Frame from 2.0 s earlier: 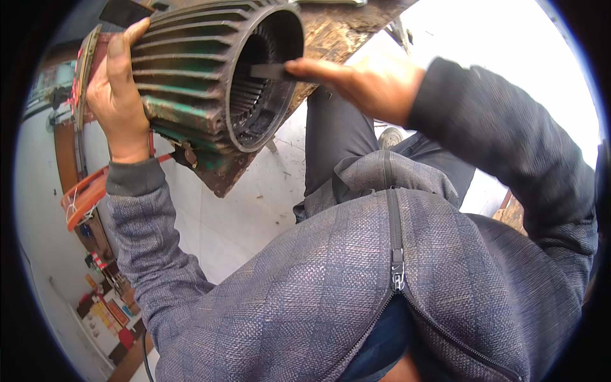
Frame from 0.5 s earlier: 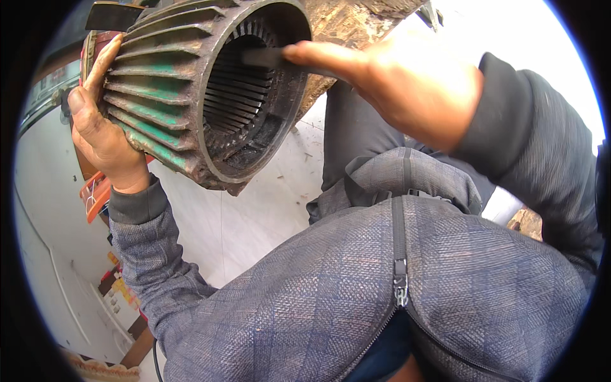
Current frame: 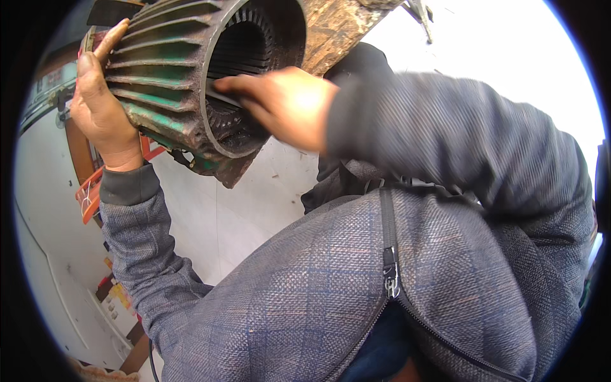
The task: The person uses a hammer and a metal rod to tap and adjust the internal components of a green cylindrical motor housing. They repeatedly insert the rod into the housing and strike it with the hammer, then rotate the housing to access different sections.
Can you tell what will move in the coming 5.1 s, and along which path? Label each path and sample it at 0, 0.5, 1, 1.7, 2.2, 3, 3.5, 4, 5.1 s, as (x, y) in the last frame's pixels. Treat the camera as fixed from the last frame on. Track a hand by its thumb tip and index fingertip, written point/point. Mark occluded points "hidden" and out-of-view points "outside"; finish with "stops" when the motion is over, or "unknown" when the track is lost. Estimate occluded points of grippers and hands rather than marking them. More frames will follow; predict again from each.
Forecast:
green finned motor housing: (199, 76) (198, 75) (209, 67) (212, 64) (206, 73) (211, 71) (209, 65) (203, 71) (200, 74)
flat metal file: (225, 96) (230, 74) (243, 62) (237, 58) (318, 84) (270, 65) (258, 67) (247, 68) hidden
left hand: (82, 68)/(124, 24) (80, 75)/(120, 29) (90, 32)/(132, 3) (99, 17)/(137, 0) (86, 49)/(128, 12) (89, 40)/(130, 9) (95, 32)/(130, 7) (86, 48)/(122, 18) (88, 62)/(122, 32)
right hand: (254, 106)/(231, 91) (295, 79)/(258, 69) (321, 82)/(269, 64) (301, 71)/(261, 53) (388, 118)/(375, 101) (377, 79)/(290, 53) (310, 77)/(240, 60) (342, 85)/(262, 66) (285, 80)/(222, 65)

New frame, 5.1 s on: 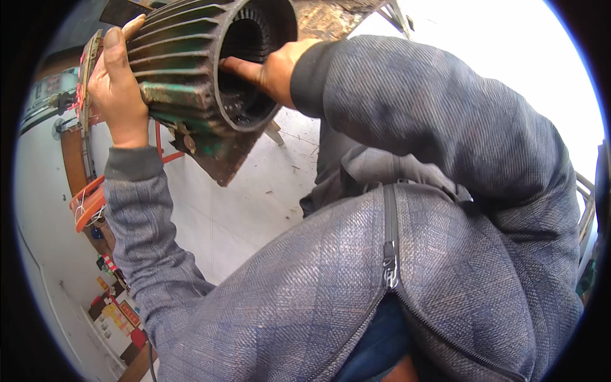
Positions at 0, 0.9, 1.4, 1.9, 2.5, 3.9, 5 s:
flat metal file: hidden (253, 66) (250, 69) (248, 73) hidden (229, 60) hidden
left hand: (110, 38)/(139, 23) (106, 35)/(140, 18) (108, 36)/(142, 19) (105, 39)/(139, 19) (105, 38)/(141, 20) (106, 41)/(140, 24) (102, 50)/(141, 25)
right hand: (280, 78)/(224, 64) (312, 83)/(255, 67) (284, 77)/(227, 60) (330, 100)/(276, 74) (288, 83)/(234, 68) (316, 76)/(251, 61) (303, 80)/(245, 64)

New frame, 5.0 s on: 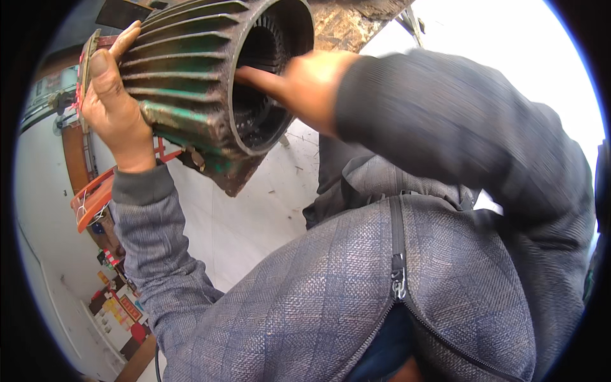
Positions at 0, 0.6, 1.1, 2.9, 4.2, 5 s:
flat metal file: hidden hidden (240, 77) (406, 97) (404, 92) (400, 94)
left hand: (96, 61)/(139, 29) (100, 54)/(138, 30) (98, 60)/(136, 30) (85, 79)/(134, 35) (378, 159)/(350, 148) (346, 102)/(307, 93)
right hand: (314, 89)/(253, 70) (291, 108)/(235, 80) (317, 87)/(254, 71) (461, 144)/(428, 97) (414, 113)/(406, 99) (410, 114)/(403, 99)

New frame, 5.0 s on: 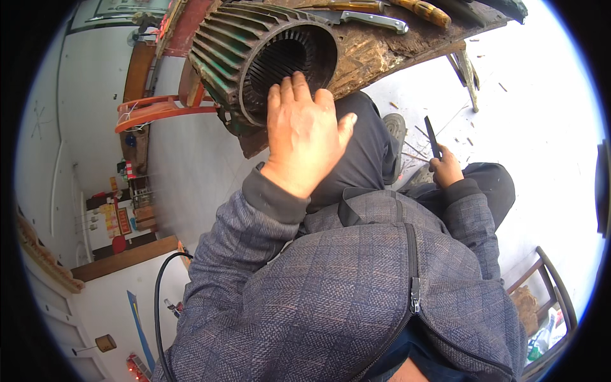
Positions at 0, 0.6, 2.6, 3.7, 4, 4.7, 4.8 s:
flat metal file: (432, 138) (433, 140) (432, 140) (434, 138) (435, 136) (440, 142) (428, 156)
left hand: (352, 118)/(322, 100) (344, 125)/(317, 101) (376, 107)/(343, 86) (384, 121)/(358, 85) (254, 124)/(196, 100) (262, 121)/(211, 94) (253, 121)/(202, 90)
right hand: (434, 161)/(435, 144) (434, 162)/(436, 146) (432, 161)/(434, 148) (433, 156)/(434, 144) (439, 155)/(438, 144) (447, 184)/(448, 179) (440, 193)/(442, 187)

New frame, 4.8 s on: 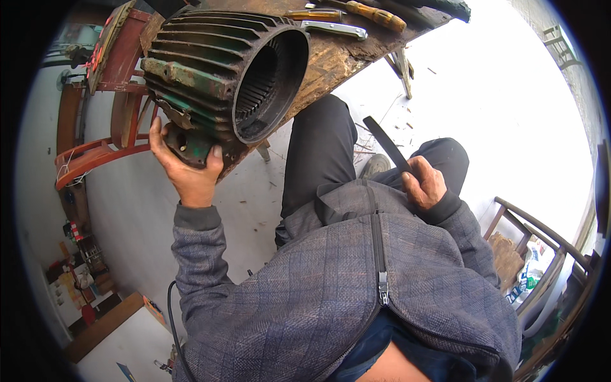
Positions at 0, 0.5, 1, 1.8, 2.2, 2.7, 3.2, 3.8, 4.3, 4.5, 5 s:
green finned motor housing: (224, 76) (239, 45) (238, 46) (237, 39) (237, 40) (235, 40) (236, 50) (233, 46) (229, 70) (225, 76) (233, 58)
flat metal file: (388, 146) (331, 83) (322, 61) (309, 32) (314, 35) (310, 41) (307, 48) (257, 63) (280, 80) hidden hidden
left hand: (217, 144)/(157, 117) (209, 24)/(153, 21) (202, 32)/(156, 23) (209, 29)/(152, 20) (205, 31)/(158, 22) (200, 45)/(163, 34) (194, 60)/(157, 50) (189, 62)/(153, 52) (181, 99)/(148, 89) (199, 91)/(159, 76) (221, 93)/(167, 76)
right hand: (407, 175)/(407, 170) (382, 121)/(359, 86) (319, 70)/(281, 48) (355, 60)/(310, 41) (355, 54)/(307, 36) (314, 66)/(277, 46) (334, 77)/(300, 58) (313, 85)/(277, 61) (327, 97)/(289, 72) (301, 95)/(281, 72) (341, 87)/(318, 73)

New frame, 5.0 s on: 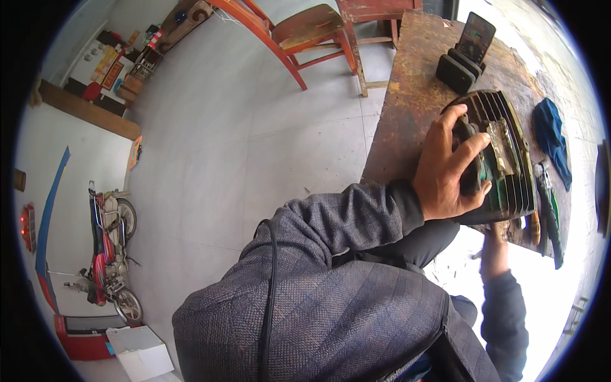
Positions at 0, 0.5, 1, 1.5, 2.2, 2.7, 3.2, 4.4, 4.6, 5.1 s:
green finned motor housing: (489, 158) (484, 197) (491, 184) (494, 184) (495, 185) (492, 184) (494, 184) (491, 180) (499, 181) (493, 181)
flat metal file: hidden hidden (485, 203) (495, 220) (481, 181) (480, 198) hidden (476, 198) (477, 199) (482, 201)
left hand: (481, 181)/(484, 132) (468, 190)/(471, 139) (471, 170)/(477, 132) (476, 169)/(480, 131) (482, 171)/(486, 130) (482, 166)/(484, 123) (482, 165)/(486, 131) (473, 163)/(475, 124) (481, 166)/(485, 133) (480, 161)/(481, 126)
right hand: (483, 223)/(484, 202) (471, 213)/(475, 181) (483, 237)/(487, 201) (489, 251)/(503, 219) (468, 236)/(484, 197) (469, 238)/(489, 201) (464, 215)/(474, 176) (468, 239)/(477, 198) (471, 215)/(475, 168) (478, 246)/(486, 204)

